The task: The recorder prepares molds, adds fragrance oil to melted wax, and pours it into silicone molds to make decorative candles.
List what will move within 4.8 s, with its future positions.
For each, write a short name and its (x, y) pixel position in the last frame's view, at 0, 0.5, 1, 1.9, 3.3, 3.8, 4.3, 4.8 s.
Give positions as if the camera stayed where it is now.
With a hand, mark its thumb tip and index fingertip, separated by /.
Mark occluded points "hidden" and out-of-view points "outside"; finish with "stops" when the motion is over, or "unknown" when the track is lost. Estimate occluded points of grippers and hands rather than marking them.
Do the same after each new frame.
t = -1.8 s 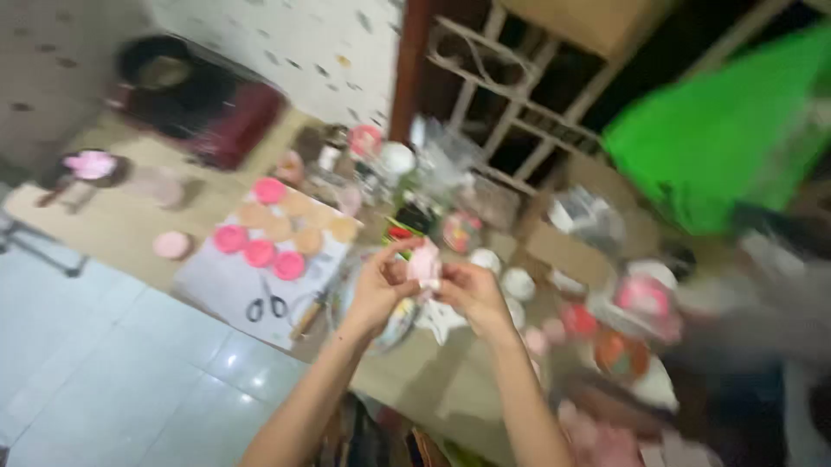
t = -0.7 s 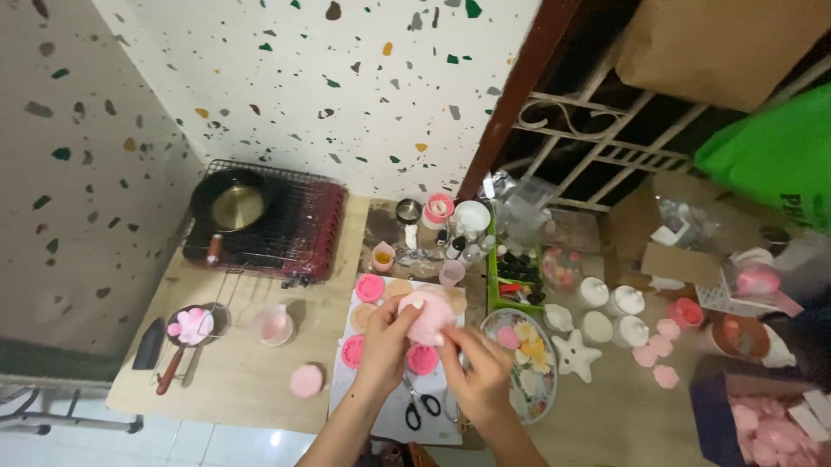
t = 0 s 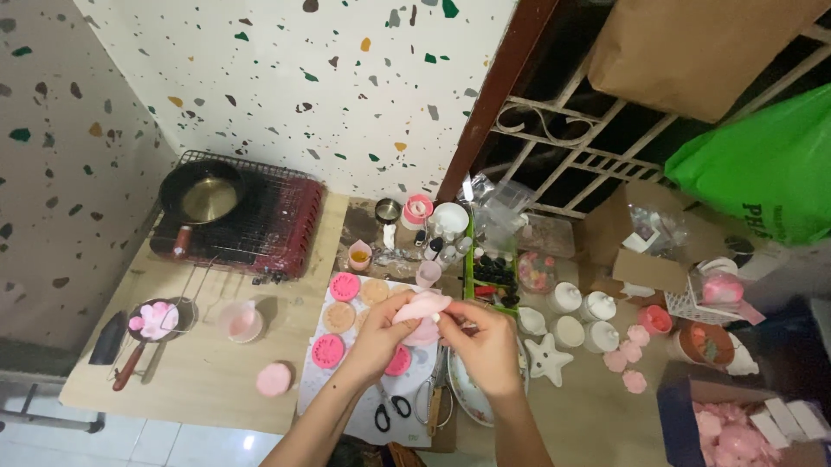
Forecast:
pale pink silicone mold: (422, 315) (417, 315) (404, 295) (415, 301) (467, 327) (464, 327) (454, 313) (452, 320)
left hand: (420, 322)/(429, 304) (412, 313)/(418, 307) (389, 283)/(397, 274) (403, 305)/(412, 286) (450, 333)/(463, 317) (451, 336)/(462, 319) (442, 311)/(457, 293) (453, 309)/(462, 307)
right hand: (440, 318)/(439, 306) (436, 311)/(432, 307) (435, 322)/(440, 312) (421, 324)/(421, 316) (467, 367)/(468, 342) (464, 347)/(469, 340) (465, 361)/(473, 353) (460, 350)/(462, 341)

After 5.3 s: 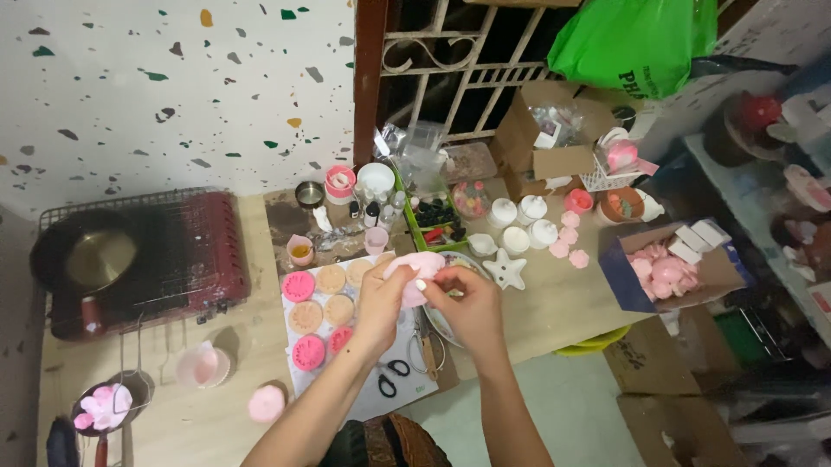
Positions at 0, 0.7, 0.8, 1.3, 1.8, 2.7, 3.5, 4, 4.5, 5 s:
pale pink silicone mold: (415, 276) (418, 281) (419, 280) (423, 283) (430, 290) (418, 279) (446, 280) (282, 295) (363, 393) (334, 379)
left hand: (411, 269)/(422, 265) (409, 273)/(420, 270) (411, 274)/(421, 271) (413, 276)/(421, 270) (424, 291)/(433, 289) (409, 269)/(414, 260) (382, 246)/(408, 243) (272, 308)/(277, 304) (362, 404)/(358, 397) (217, 407)/(220, 391)
right hand: (424, 287)/(432, 282) (432, 298)/(436, 289) (434, 297)/(439, 287) (443, 296)/(446, 292) (451, 298)/(454, 295) (490, 298)/(482, 302) (455, 285)/(457, 266) (392, 313)/(393, 313) (390, 387)/(395, 383) (315, 369)/(304, 357)

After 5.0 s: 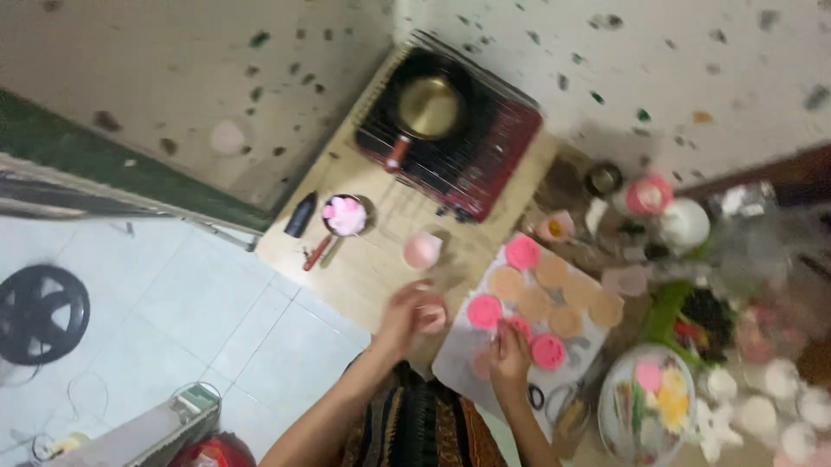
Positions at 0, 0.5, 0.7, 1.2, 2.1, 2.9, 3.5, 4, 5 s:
black-handled scissors: (535, 396) (535, 396) (535, 396) (535, 396) hidden (511, 394) (557, 398) (560, 400) (564, 410)
white candle wick: hidden hidden hidden hidden (525, 336) (566, 336) (588, 337) (590, 352) hidden
left hand: (423, 293)/(431, 283) (305, 258)/(300, 254) (315, 249)/(310, 246) (327, 232)/(328, 225) (523, 339)/(516, 347) (562, 339)/(574, 327) (568, 340)/(586, 307) (568, 351)/(591, 314) (472, 308)/(496, 300)
right hand: (496, 338)/(496, 320) (414, 323)/(417, 324) (429, 323)/(430, 325) (434, 319)/(436, 317) (544, 350)/(542, 347) (507, 399)/(518, 408) (556, 430)/(578, 418) (564, 425)/(575, 428) (572, 425)/(566, 422)

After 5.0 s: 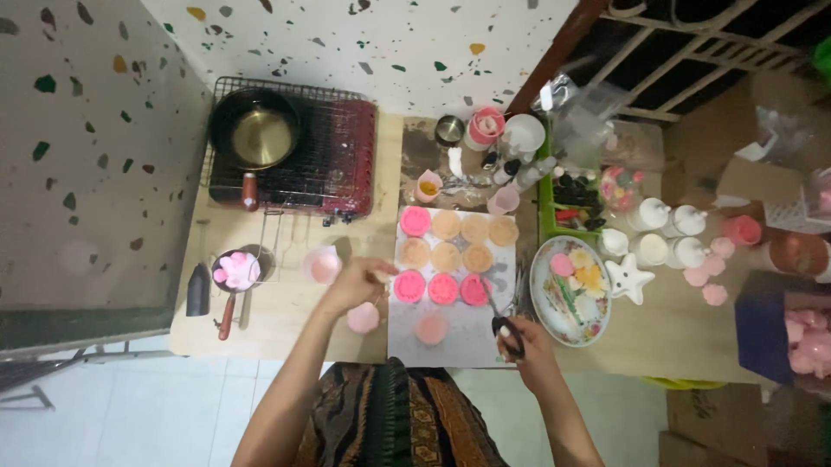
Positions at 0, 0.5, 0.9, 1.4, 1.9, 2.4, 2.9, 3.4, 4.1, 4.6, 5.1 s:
pale pink silicone mold: (431, 328) (431, 328) (431, 328) (431, 328) (431, 328) (431, 328) (431, 328) (431, 328) (432, 329) (446, 336) (486, 251)
black-handled scissors: (500, 324) (458, 333) (448, 314) (447, 322) (450, 324) (453, 325) (487, 308) (480, 323) stops
left hand: (378, 291)/(395, 272) (363, 280)/(362, 257) (400, 260)/(398, 214) (419, 256)/(420, 211) (390, 294)/(417, 262) (395, 299)/(423, 276) (381, 277)/(405, 249) (359, 278)/(369, 263) (420, 345)/(415, 334) (438, 335)/(429, 322) (469, 253)/(466, 232)
right hand: (505, 333)/(500, 333) (465, 338)/(464, 349) (455, 330)/(465, 319) (460, 336)/(471, 324) (464, 337)/(477, 329) (462, 337)/(472, 328) (482, 324)/(483, 326) (475, 331)/(482, 334) (441, 346)/(439, 341) (469, 343)/(466, 336) (510, 267)/(512, 262)

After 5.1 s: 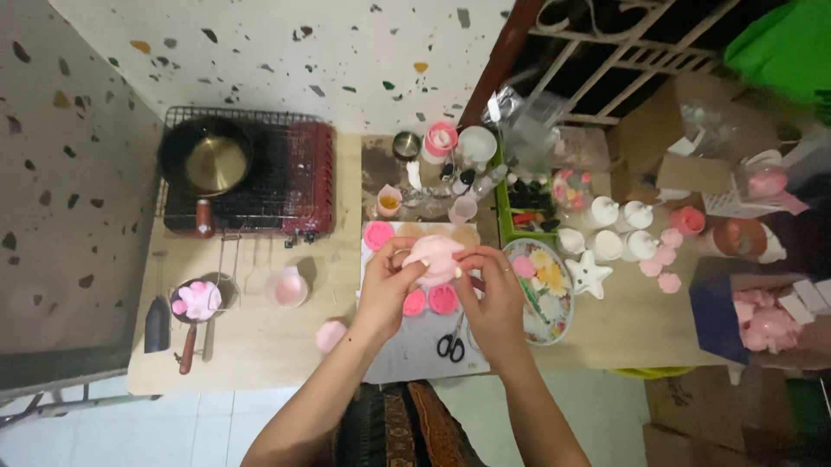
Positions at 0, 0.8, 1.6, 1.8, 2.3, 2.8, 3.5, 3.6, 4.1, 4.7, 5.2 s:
left hand: (423, 265)/(420, 244) (430, 251)/(423, 229) (420, 253)/(413, 233) (416, 247)/(409, 232) (416, 248)/(409, 235) (416, 255)/(411, 236) (425, 268)/(415, 246) (425, 268)/(417, 248) (427, 270)/(417, 251) (409, 249)/(424, 238) (420, 260)/(438, 259)
right hand: (459, 273)/(460, 268) (446, 257)/(453, 248) (436, 265)/(433, 250) (462, 267)/(456, 258) (443, 268)/(440, 254) (442, 266)/(456, 255) (434, 268)/(453, 264) (435, 266)/(452, 266) (439, 267)/(459, 265) (458, 275)/(460, 266) (434, 293)/(451, 276)

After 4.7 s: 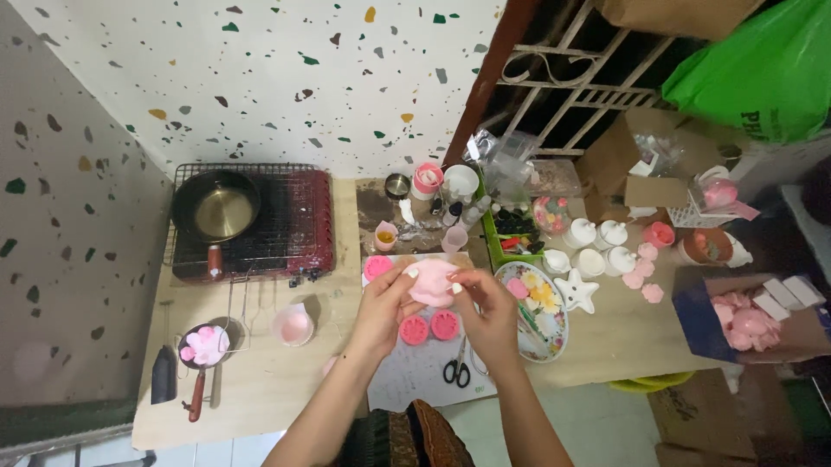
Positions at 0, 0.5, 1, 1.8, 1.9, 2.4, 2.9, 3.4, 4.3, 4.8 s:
pale pink silicone mold: (432, 282) (434, 288) (438, 306) (439, 306) (439, 301) (453, 299) (458, 303) (461, 303) (457, 296) (452, 298)
white candle wick: hidden hidden hidden hidden hidden hidden hidden hidden (470, 315) (492, 307)
left hand: (411, 273)/(423, 264) (421, 285)/(436, 283) (426, 295)/(442, 292) (430, 296)/(446, 294) (429, 292)/(442, 290) (439, 285)/(452, 290) (452, 292)/(461, 294) (455, 296)/(462, 292) (445, 283)/(449, 279) (447, 278)/(453, 272)
right hand: (456, 289)/(456, 282) (437, 308)/(450, 291) (456, 306)/(461, 301) (448, 314)/(458, 310) (448, 323)/(464, 310) (460, 319)/(463, 312) (468, 316)/(471, 312) (464, 313)/(468, 314) (484, 334)/(483, 335) (502, 311)/(506, 299)

